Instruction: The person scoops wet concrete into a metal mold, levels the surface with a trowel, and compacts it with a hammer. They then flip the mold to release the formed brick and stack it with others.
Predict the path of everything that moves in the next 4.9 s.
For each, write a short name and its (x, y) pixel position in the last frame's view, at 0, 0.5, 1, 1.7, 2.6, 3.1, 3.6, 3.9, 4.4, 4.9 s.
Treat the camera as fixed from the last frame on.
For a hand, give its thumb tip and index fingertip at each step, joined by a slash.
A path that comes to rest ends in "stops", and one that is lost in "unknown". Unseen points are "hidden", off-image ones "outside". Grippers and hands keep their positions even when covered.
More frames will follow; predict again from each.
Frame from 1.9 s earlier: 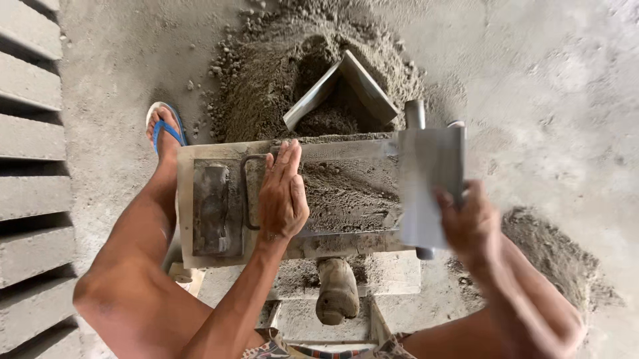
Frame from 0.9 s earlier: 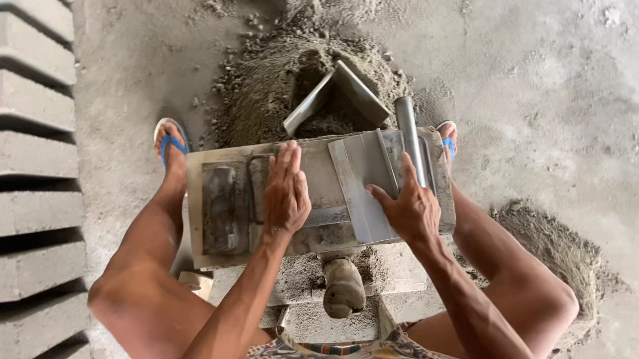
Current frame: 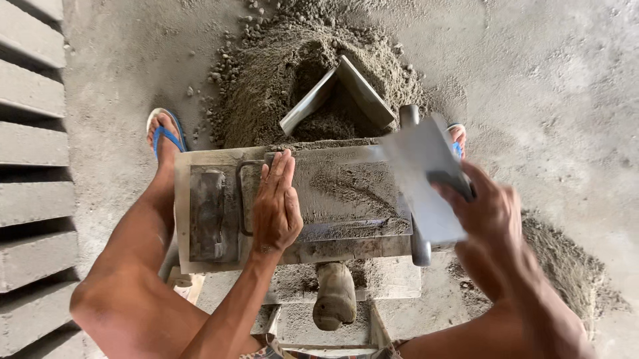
flat metal smoothing trowel: (427, 182) (329, 211) (451, 199) (566, 304) hidden hidden hidden (568, 330) stops
rectangular press lid with raised grip: (212, 213) (212, 213) (212, 213) (212, 213) (212, 213) (212, 201) (265, 197) (343, 194) (343, 190) (343, 178)
steel pipe: (415, 185) (415, 185) (415, 185) (415, 185) (415, 185) (415, 185) (417, 190) (416, 190) (412, 187) (444, 218)
left hand: (293, 193)/(295, 163) (287, 195)/(293, 163) (340, 193)/(350, 169) (571, 277)/(559, 270) (365, 150)/(370, 142) (229, 200)/(194, 211) (277, 218)/(249, 192) (364, 223)/(349, 190) (362, 217)/(353, 184) (378, 216)/(358, 172)
right hand: (427, 191)/(444, 173) (343, 220)/(366, 201) (466, 209)/(498, 190) (596, 315)/(599, 296) (439, 136)/(439, 144) (329, 222)/(323, 206) (433, 212)/(425, 218) (436, 211)/(427, 213) (431, 213)/(430, 205) (438, 206)/(433, 189)

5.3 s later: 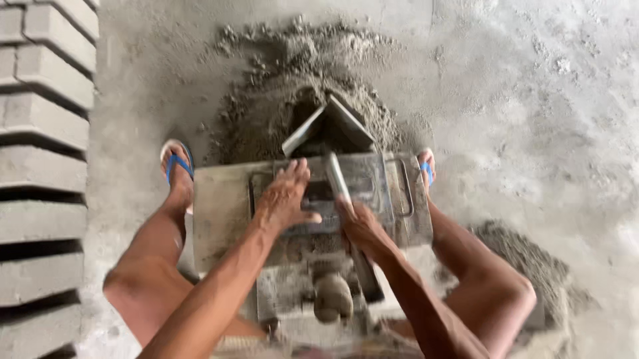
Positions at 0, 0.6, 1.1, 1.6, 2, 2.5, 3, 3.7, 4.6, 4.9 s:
metal brick mold with handles: (332, 193) (332, 193) (332, 193) (332, 193) (332, 193) (332, 193) (332, 193) (332, 193) (329, 210) (329, 198)
rectangular press lid with raised grip: (324, 189) (323, 196) (325, 199) (326, 195) (327, 199) (330, 197) (327, 193) (324, 197) (330, 207) (330, 197)
steel pipe: (352, 225) (352, 205) (354, 221) (368, 220) (366, 235) (351, 234) (352, 230) (360, 228) (417, 205) (409, 198)
left hand: (322, 227)/(308, 177) (319, 230)/(305, 181) (319, 231)/(306, 181) (322, 228)/(306, 181) (320, 230)/(307, 182) (319, 231)/(306, 182) (319, 229)/(306, 181) (321, 228)/(306, 183) (255, 180)/(254, 198) (259, 174)/(258, 194)
right hand: (343, 202)/(343, 220) (337, 188)/(341, 207) (344, 213)/(342, 223) (354, 204)/(355, 226) (355, 208)/(353, 227) (335, 205)/(337, 229) (341, 213)/(343, 231) (351, 210)/(350, 232) (409, 208)/(418, 203) (396, 165)/(395, 159)

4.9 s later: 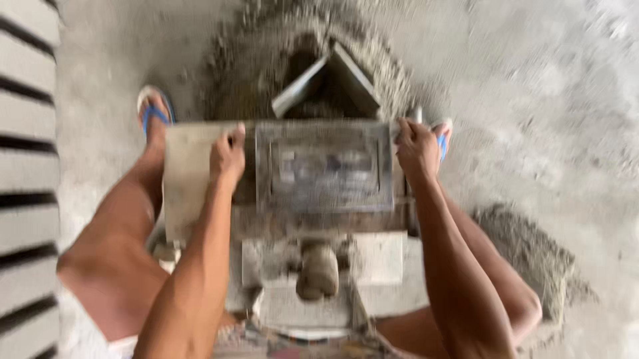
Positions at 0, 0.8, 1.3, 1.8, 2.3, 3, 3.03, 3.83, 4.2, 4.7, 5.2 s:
metal brick mold with handles: (324, 167) (321, 153) (335, 309) (328, 269) (321, 258) stops
rectangular press lid with raised grip: (324, 168) (320, 149) (335, 315) (331, 313) (331, 313) (343, 311) (342, 312) (203, 181) stops
fresh concrete brick: hidden hidden hidden (329, 286) (329, 286) (329, 286) (329, 286) (329, 286) (329, 286) (332, 292) (186, 146)
left hand: (241, 133)/(241, 157) (266, 83)/(254, 93) (253, 268)/(254, 290) (233, 182)/(224, 188) (272, 270)/(269, 283) (351, 339)/(343, 299) (349, 335)/(341, 297) (227, 188)/(191, 186) (249, 256)/(272, 264) (256, 257)/(278, 263) (22, 140)/(131, 144)
right hand: (408, 134)/(408, 127) (409, 149)/(400, 157) (421, 268)/(411, 273) (395, 260)/(389, 262) (417, 294)/(409, 280) (387, 352)/(395, 314) (389, 349)/(393, 313) (231, 174)/(216, 147) (420, 263)/(404, 262) (395, 275)/(373, 277) (297, 88)/(274, 112)

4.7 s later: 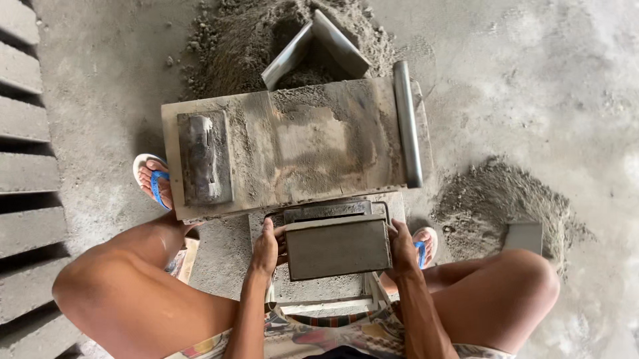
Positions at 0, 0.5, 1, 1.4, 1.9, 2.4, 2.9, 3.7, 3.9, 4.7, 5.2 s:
fresh concrete brick: (337, 248) (184, 77) hidden hidden hidden outside outside outside outside stops
left hand: (260, 225)/(283, 231) (24, 90)/(128, 97) unknown
right hand: (395, 224)/(374, 230) (281, 17)/(261, 42) unknown

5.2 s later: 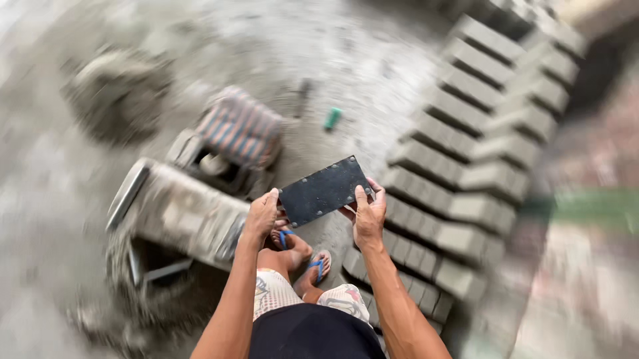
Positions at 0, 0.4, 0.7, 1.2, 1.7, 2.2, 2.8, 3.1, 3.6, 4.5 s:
metal brick mold with handles: (212, 165) (212, 165) (212, 165) (212, 165) (212, 165) (212, 165) (212, 178) (224, 169) (212, 167) (176, 221)
black studded base plate: (323, 191) (228, 204) (149, 223) (120, 208) (175, 221) (169, 227) (169, 227) (169, 227) (169, 227) hidden
left hand: (282, 195)/(288, 201) (196, 246)/(203, 240) (134, 271)/(150, 268) (132, 237)/(145, 227) (188, 233)/(196, 236) (188, 230)/(192, 225) (237, 190)/(239, 194) (247, 194)/(252, 194) (247, 199)/(250, 190) (193, 272)/(198, 270)
right hand: (361, 191)/(367, 186) (253, 174)/(246, 167) (141, 184)/(136, 184) (76, 192)/(89, 192) (144, 207)/(149, 209) (152, 210)/(157, 199) (185, 167)/(184, 162) (187, 156)/(182, 156) (162, 163)/(166, 155) (114, 224)/(121, 221)

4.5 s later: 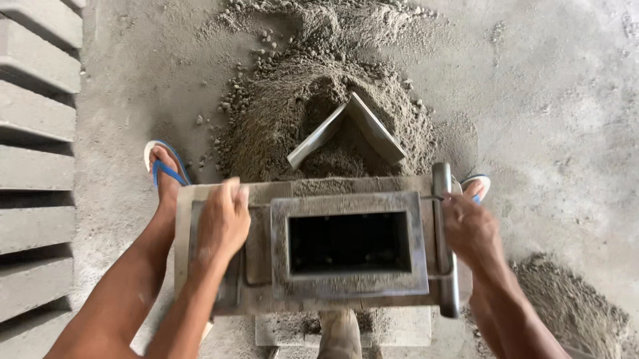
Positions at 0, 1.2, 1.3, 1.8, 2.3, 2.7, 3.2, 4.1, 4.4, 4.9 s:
pale scooping blade: (318, 137) (307, 119) (290, 122) (302, 130) (291, 86) (297, 132) (332, 126) (292, 119) (265, 129) (277, 165)
gray metal scooping blade: (377, 129) (363, 115) (376, 113) (361, 120) (392, 89) (433, 131) (424, 155) (412, 159) (347, 154) (324, 186)
left hand: (247, 192)/(250, 193) (295, 130)/(293, 131) (281, 136)/(279, 137) (301, 142)/(302, 147) (292, 109)/(293, 112) (299, 165)/(295, 153) (311, 156)/(309, 155) (297, 130)/(288, 122) (263, 133)/(257, 128) (279, 211)/(265, 191)
right hand: (444, 200)/(436, 204) (376, 121)/(380, 130) (390, 120)/(392, 132) (362, 128)/(360, 145) (394, 106)/(388, 122) (426, 140)/(408, 168) (436, 177)/(425, 197) (422, 153)/(431, 162) (349, 150)/(350, 144) (361, 189)/(341, 179)

